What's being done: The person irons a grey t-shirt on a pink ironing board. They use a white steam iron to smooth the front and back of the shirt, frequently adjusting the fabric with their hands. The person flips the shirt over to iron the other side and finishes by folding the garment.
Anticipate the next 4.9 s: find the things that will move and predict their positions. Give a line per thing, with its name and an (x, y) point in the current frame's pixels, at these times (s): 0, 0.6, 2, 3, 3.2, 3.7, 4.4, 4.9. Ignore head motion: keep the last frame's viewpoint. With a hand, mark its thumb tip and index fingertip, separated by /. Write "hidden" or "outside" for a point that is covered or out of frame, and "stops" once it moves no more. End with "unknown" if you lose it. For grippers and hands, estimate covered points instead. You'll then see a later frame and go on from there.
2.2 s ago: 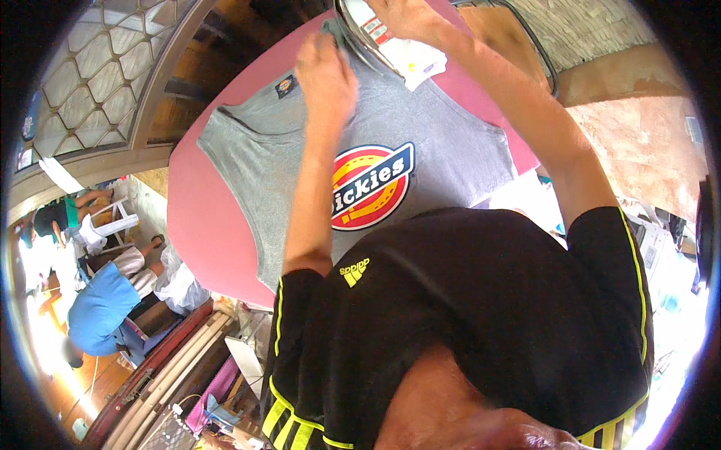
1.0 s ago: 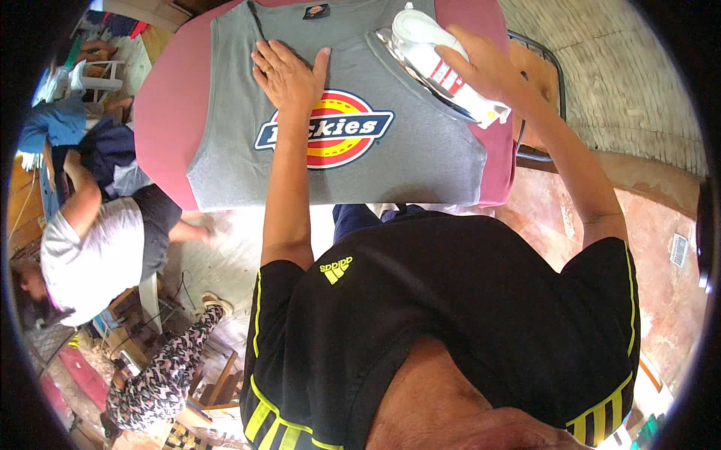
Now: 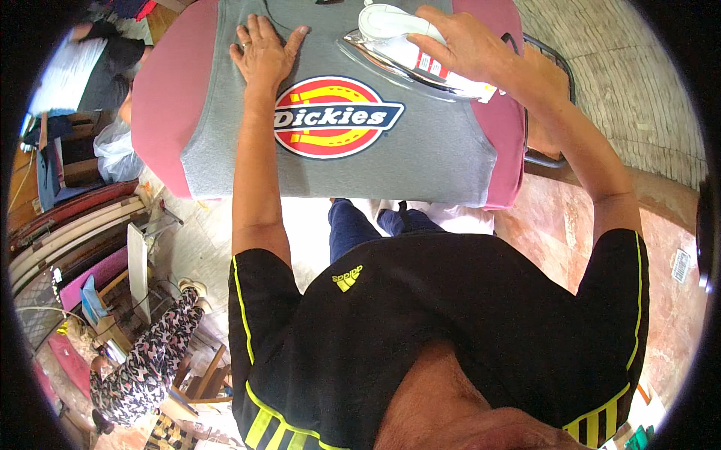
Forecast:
white steam iron: (417, 56) (317, 32) (276, 21) (284, 9) (270, 13) (269, 10) (311, 5) (287, 19)
grey sleeveless Dickies shirt: (335, 93) (335, 93) (341, 103) (351, 95) (347, 95) (346, 99) (360, 104) (355, 107)
left hand: (301, 30)/(263, 14) (261, 3)/outside outside outside outside outside/(241, 0) (248, 2)/outside (237, 3)/(234, 3)
right hand: (414, 41)/(419, 29) (311, 25)/(321, 8) (272, 4)/outside outside outside outside outside outside

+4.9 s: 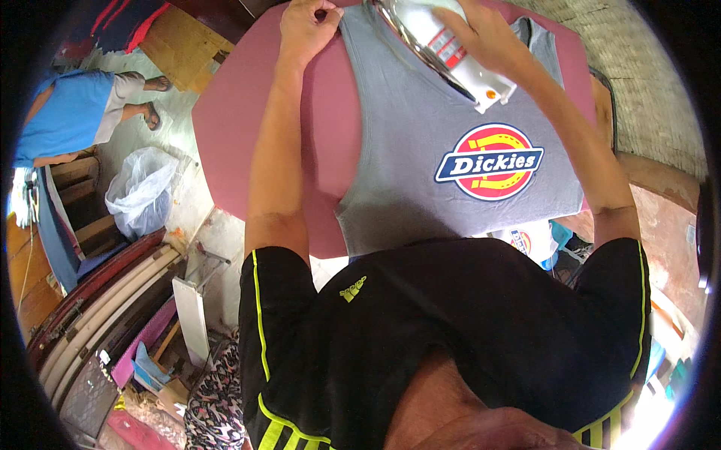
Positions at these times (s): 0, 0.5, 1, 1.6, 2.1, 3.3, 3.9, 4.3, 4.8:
white steam iron: (445, 51) (442, 56) (422, 41) (420, 93) (376, 224) (548, 63) (512, 84) (511, 89) (527, 71)
left hand: (336, 11)/(331, 9) (334, 9)/(331, 8) (271, 30)/(260, 24) (331, 199)/(326, 204) (307, 266)/(298, 263) (458, 109)/(443, 84) (393, 92)/(373, 63) (387, 93)/(371, 66) (413, 85)/(397, 55)
right hand: (438, 8)/(451, 5) (432, 20)/(443, 15) outside (427, 91)/(418, 68) (379, 226)/(369, 201) (555, 50)/(548, 38) (516, 80)/(518, 66) (517, 91)/(521, 77) (529, 59)/(528, 46)

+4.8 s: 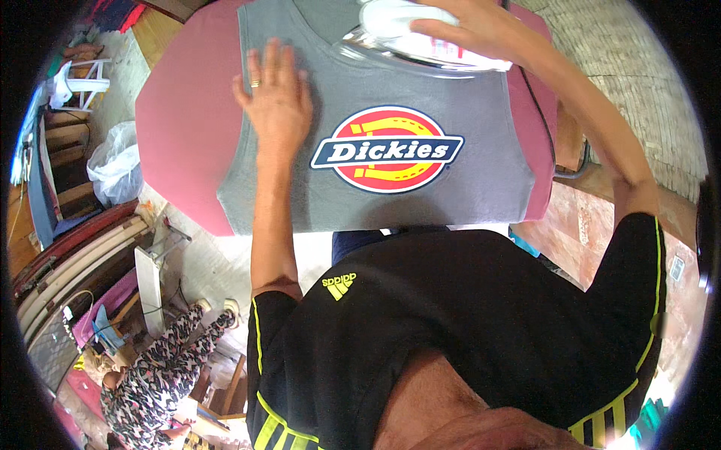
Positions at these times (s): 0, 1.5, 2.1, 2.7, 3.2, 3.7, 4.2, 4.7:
white steam iron: (422, 43) (500, 112) (506, 108) (493, 41) (495, 69) (496, 68) (493, 75) (462, 46)
left hand: (303, 74)/(289, 47) (454, 2)/outside outside outside outside outside (387, 64)/(370, 29) (365, 41)/(358, 15)
right hand: (418, 27)/(430, 16) (507, 109)/(516, 98) (517, 97)/(525, 88) (507, 1)/(507, 1) (504, 47)/(511, 40) (502, 47)/(508, 37) (499, 57)/(500, 46) (465, 23)/(469, 16)

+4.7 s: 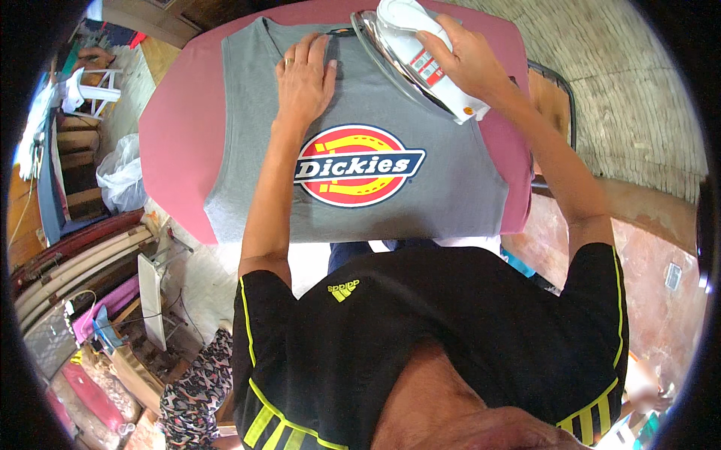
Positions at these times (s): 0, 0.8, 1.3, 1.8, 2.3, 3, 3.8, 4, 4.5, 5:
white steam iron: (421, 61) (367, 28) (337, 29) (358, 31) (369, 32) (375, 34) (367, 37) (359, 37) (434, 60) (412, 87)
left hand: (335, 64)/(329, 40) (264, 25)/(255, 20) (253, 4)/(246, 1) outside outside outside outside outside (332, 89)/(306, 67) (303, 81)/(301, 60)
right hand: (420, 37)/(428, 30) (362, 8)/(371, 9) (332, 11)/(341, 7) (339, 16)/(328, 11) (339, 21)/(326, 18) (346, 23)/(336, 20) (345, 21)/(334, 16) (332, 22)/(318, 17) (435, 42)/(433, 28) (408, 78)/(415, 63)

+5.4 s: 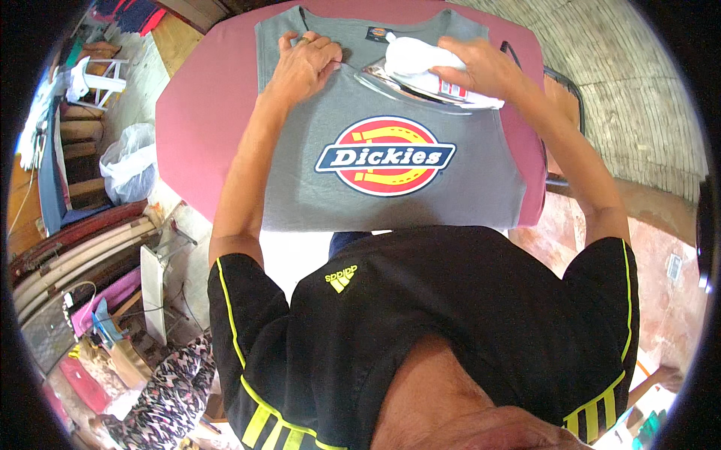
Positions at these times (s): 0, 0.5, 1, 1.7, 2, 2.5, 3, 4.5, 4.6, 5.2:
white steam iron: (430, 77) (413, 71) (318, 60) (306, 51) (310, 51) (315, 49) (281, 118) (377, 46) (393, 45) (493, 89)
grey sleeveless Dickies shirt: (385, 130) (388, 128) (386, 130) (384, 133) (393, 134) (368, 132) (357, 141) (383, 129) (383, 129) (389, 130)
left hand: (333, 64)/(336, 59) (297, 21)/(294, 7) (287, 13)/(286, 10) (271, 25)/(271, 21) (271, 25)/(271, 21) (243, 155)/(231, 155) (239, 176)/(236, 179) (508, 136)/(510, 128) (505, 140)/(509, 132) (389, 74)/(391, 64)
right hand: (435, 71)/(443, 56) (410, 50)/(420, 47) (306, 31)/(326, 32) (288, 9)/(309, 17) (291, 11)/(312, 14) (290, 20)/(303, 25) (282, 107)/(285, 95) (360, 22)/(371, 16) (375, 18)/(386, 14) (505, 74)/(504, 73)

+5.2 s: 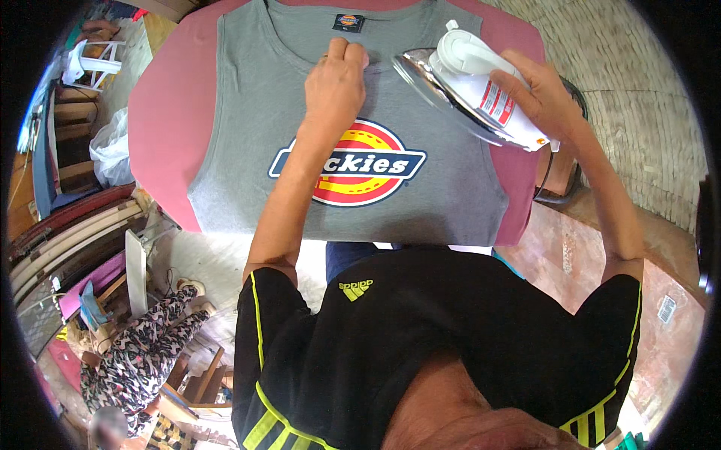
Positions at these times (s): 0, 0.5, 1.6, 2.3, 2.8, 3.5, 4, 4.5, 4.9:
white steam iron: (475, 92) (453, 94) (355, 75) (440, 87) (437, 45) (425, 39) (481, 114) (475, 71) (487, 76)
left hand: (360, 70)/(363, 59) (300, 62)/(307, 51) (285, 44)/(283, 40) (328, 93)/(308, 51) (420, 162)/(419, 107) (438, 181)/(446, 136) (390, 104)/(382, 64) (395, 110)/(401, 73) (399, 110)/(402, 70)
right hand: (491, 76)/(492, 73) (472, 89)/(472, 72) (357, 73)/(375, 52) (455, 77)/(460, 61) (440, 14)/(452, 11) (411, 11)/(425, 12) (485, 105)/(491, 84) (487, 43)/(495, 40) (501, 37)/(502, 46)

